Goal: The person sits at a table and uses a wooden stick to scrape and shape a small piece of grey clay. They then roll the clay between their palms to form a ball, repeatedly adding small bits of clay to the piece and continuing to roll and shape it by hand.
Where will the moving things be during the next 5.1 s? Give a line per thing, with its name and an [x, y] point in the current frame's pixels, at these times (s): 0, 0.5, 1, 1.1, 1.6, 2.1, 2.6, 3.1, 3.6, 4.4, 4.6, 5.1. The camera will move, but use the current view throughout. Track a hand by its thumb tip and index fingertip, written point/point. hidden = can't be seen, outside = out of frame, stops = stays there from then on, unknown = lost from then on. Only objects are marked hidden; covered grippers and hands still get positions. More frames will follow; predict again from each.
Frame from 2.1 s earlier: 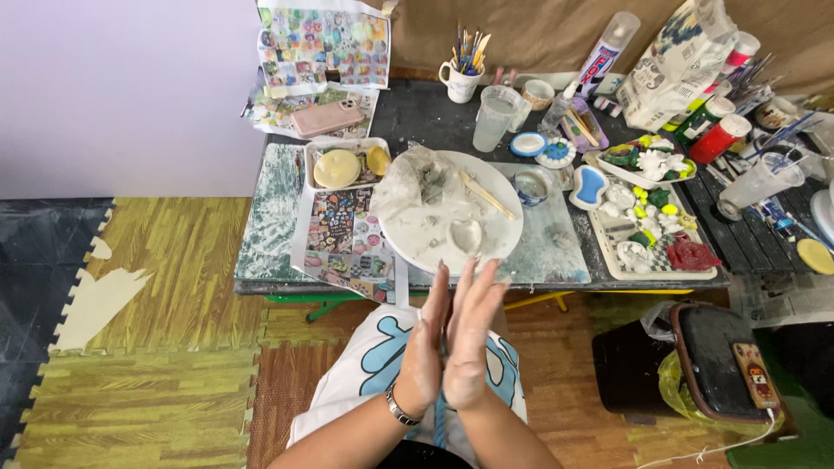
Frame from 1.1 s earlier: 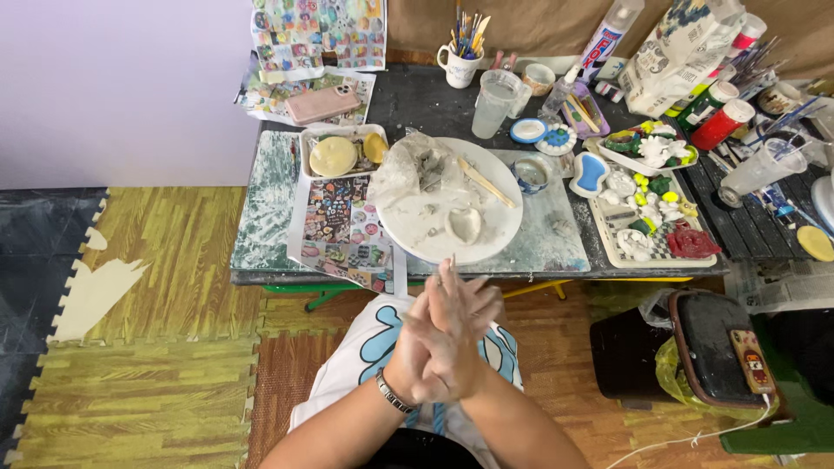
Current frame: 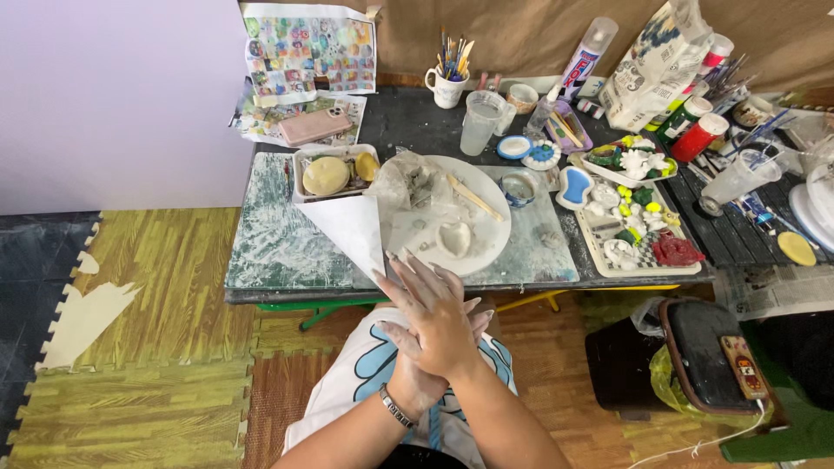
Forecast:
small grey clay ball: hidden hidden hidden hidden [447, 341] [445, 343] [443, 345] [442, 347] [440, 353] [452, 377] hidden hidden
left hand: [409, 307]/[448, 289] [374, 290]/[415, 272] [388, 353]/[407, 265] [385, 355]/[421, 273] [423, 347]/[429, 272] [417, 318]/[412, 263] [420, 340]/[443, 279] [425, 325]/[429, 268] [401, 326]/[425, 267] [447, 373]/[469, 279] [457, 381]/[483, 282] [419, 340]/[451, 280]
right hand: [378, 328]/[379, 272] [385, 341]/[384, 274] [420, 362]/[443, 276] [442, 340]/[463, 265] [463, 377]/[497, 298] [441, 377]/[464, 313] [473, 353]/[502, 277] [453, 413]/[492, 332] [446, 397]/[476, 312] [487, 374]/[516, 285] [474, 378]/[500, 289] [492, 399]/[506, 303]

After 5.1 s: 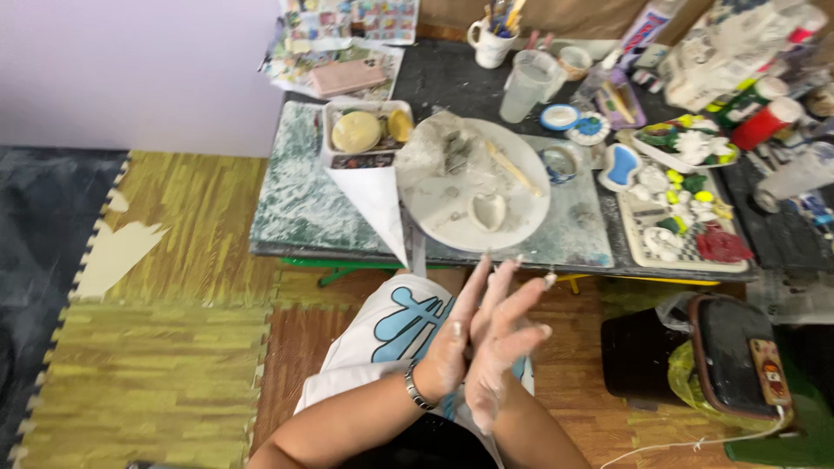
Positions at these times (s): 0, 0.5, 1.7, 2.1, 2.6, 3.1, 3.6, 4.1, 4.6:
small grey clay ball: hidden hidden [475, 306] [498, 296] [476, 306] [460, 298] [462, 299] [460, 314] [465, 311]
left hand: [450, 324]/[486, 259] [476, 342]/[484, 266] [395, 265]/[448, 239] [427, 279]/[465, 256] [444, 289]/[457, 301] [459, 303]/[458, 315] [459, 302]/[447, 322] [450, 309]/[446, 326] [448, 307]/[463, 304]

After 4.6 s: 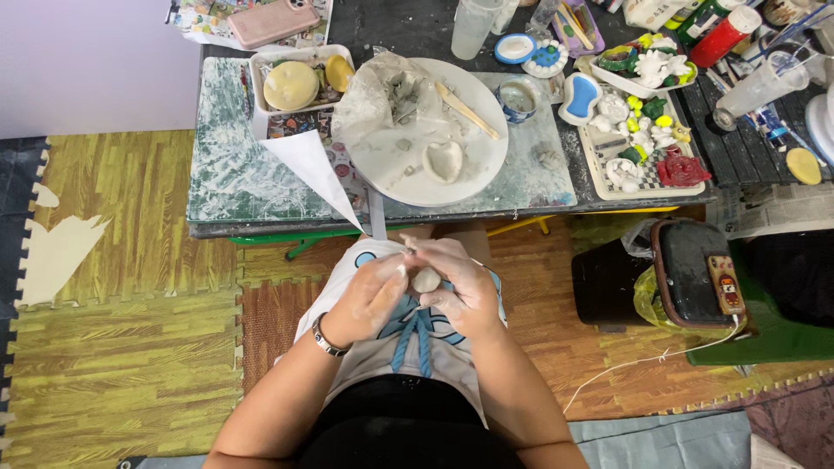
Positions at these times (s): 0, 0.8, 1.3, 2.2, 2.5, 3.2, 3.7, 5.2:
small grey clay ball: [426, 279] [423, 271] [433, 277] [462, 251] [470, 243] [473, 230] [465, 231] [388, 192]
paper sheet printed with dark and pink craft pictures: [318, 167] [318, 167] [318, 167] [318, 167] [330, 139] [324, 172] [323, 173] [286, 164]
left hand: [407, 277]/[425, 271] [411, 264]/[417, 284] [421, 272]/[429, 272] [393, 240]/[404, 240] [392, 217]/[362, 164] [358, 257]/[310, 218] [346, 263]/[292, 229] [336, 179]/[350, 195]
right hand: [416, 301]/[420, 247] [409, 278]/[413, 251] [418, 304]/[419, 246] [433, 251]/[437, 241] [469, 234]/[458, 243] [493, 222]/[470, 239] [464, 222]/[457, 233] [382, 189]/[381, 202]

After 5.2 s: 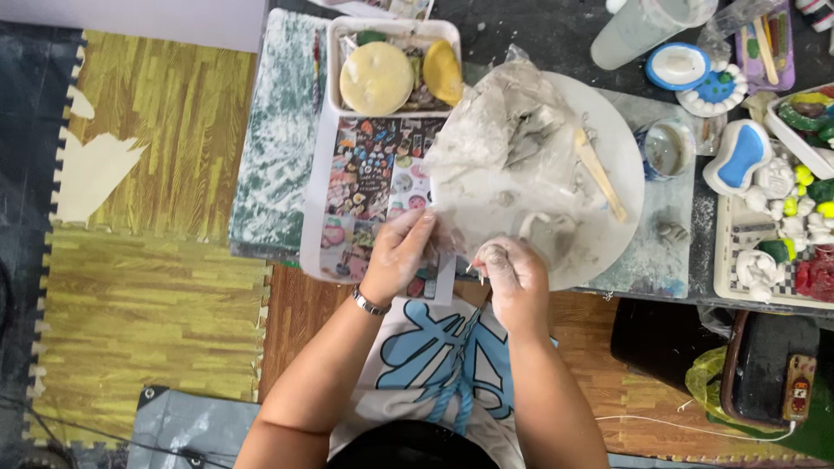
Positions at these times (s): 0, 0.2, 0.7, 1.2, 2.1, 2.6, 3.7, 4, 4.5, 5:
small grey clay ball: [493, 255] [473, 255] [443, 247] [438, 236] [462, 243] hidden hidden [708, 57] hidden hidden
paper sheet printed with dark and pink craft pictures: [375, 199] [398, 193] stops
tiny grey clay scrap: [508, 198] [508, 198] [508, 198] [504, 208] [465, 236] hidden hidden hidden hidden hidden
left hand: [430, 217]/[441, 237] [441, 229]/[459, 213] [422, 202]/[456, 221] [394, 194]/[436, 179] [426, 203]/[474, 177] [468, 253]/[467, 209] [456, 230]/[504, 199] [464, 209]/[483, 200] [485, 224]/[488, 207] [482, 224]/[488, 208]
right hand: [487, 252]/[480, 262] [474, 249]/[469, 265] [474, 229]/[467, 247] [502, 215]/[504, 194] [469, 259]/[465, 242] [502, 274]/[517, 250] [521, 251]/[509, 255] [689, 68]/[669, 101] [659, 16]/outside outside

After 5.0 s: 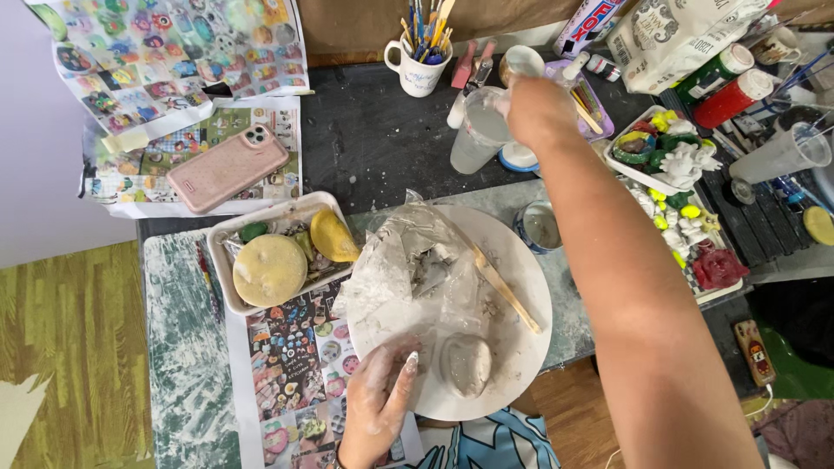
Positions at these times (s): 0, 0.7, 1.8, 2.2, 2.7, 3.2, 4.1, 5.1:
left hand: [412, 364]/[412, 344] [387, 360]/[401, 341] [462, 444]/[454, 358] [402, 435]/[417, 357] [429, 447]/[437, 375] [382, 374]/[402, 307] [418, 441]/[416, 342] [429, 463]/[406, 350]
right hand: [488, 87]/[518, 78] [514, 84]/[517, 76] [457, 404]/[426, 367] [435, 458]/[422, 394] outside/[429, 425] [435, 467]/[394, 408] outside/[430, 413] outside/[468, 423]

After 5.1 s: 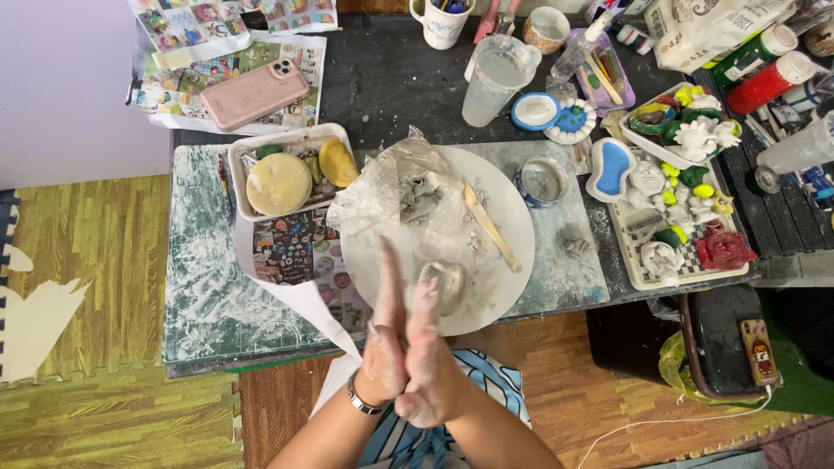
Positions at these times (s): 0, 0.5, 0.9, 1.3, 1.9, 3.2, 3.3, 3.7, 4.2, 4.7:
small grey clay ball: hidden hidden hidden hidden hidden hidden hidden [412, 341] [326, 339] [263, 337]
left hand: [376, 329]/[380, 245] [359, 315]/[363, 241] [356, 293]/[417, 257] [373, 318]/[441, 267] [341, 321]/[399, 257] [360, 308]/[422, 254] [326, 300]/[392, 246] [370, 329]/[402, 258] [354, 301]/[391, 253] [194, 324]/[234, 262]
right hand: [404, 386]/[421, 309] [389, 386]/[411, 311] [395, 382]/[417, 311] [422, 362]/[464, 277] [406, 354]/[435, 269] [410, 362]/[455, 275] [385, 393]/[418, 302] [424, 413]/[455, 309] [414, 405]/[394, 306] [386, 364]/[387, 277]

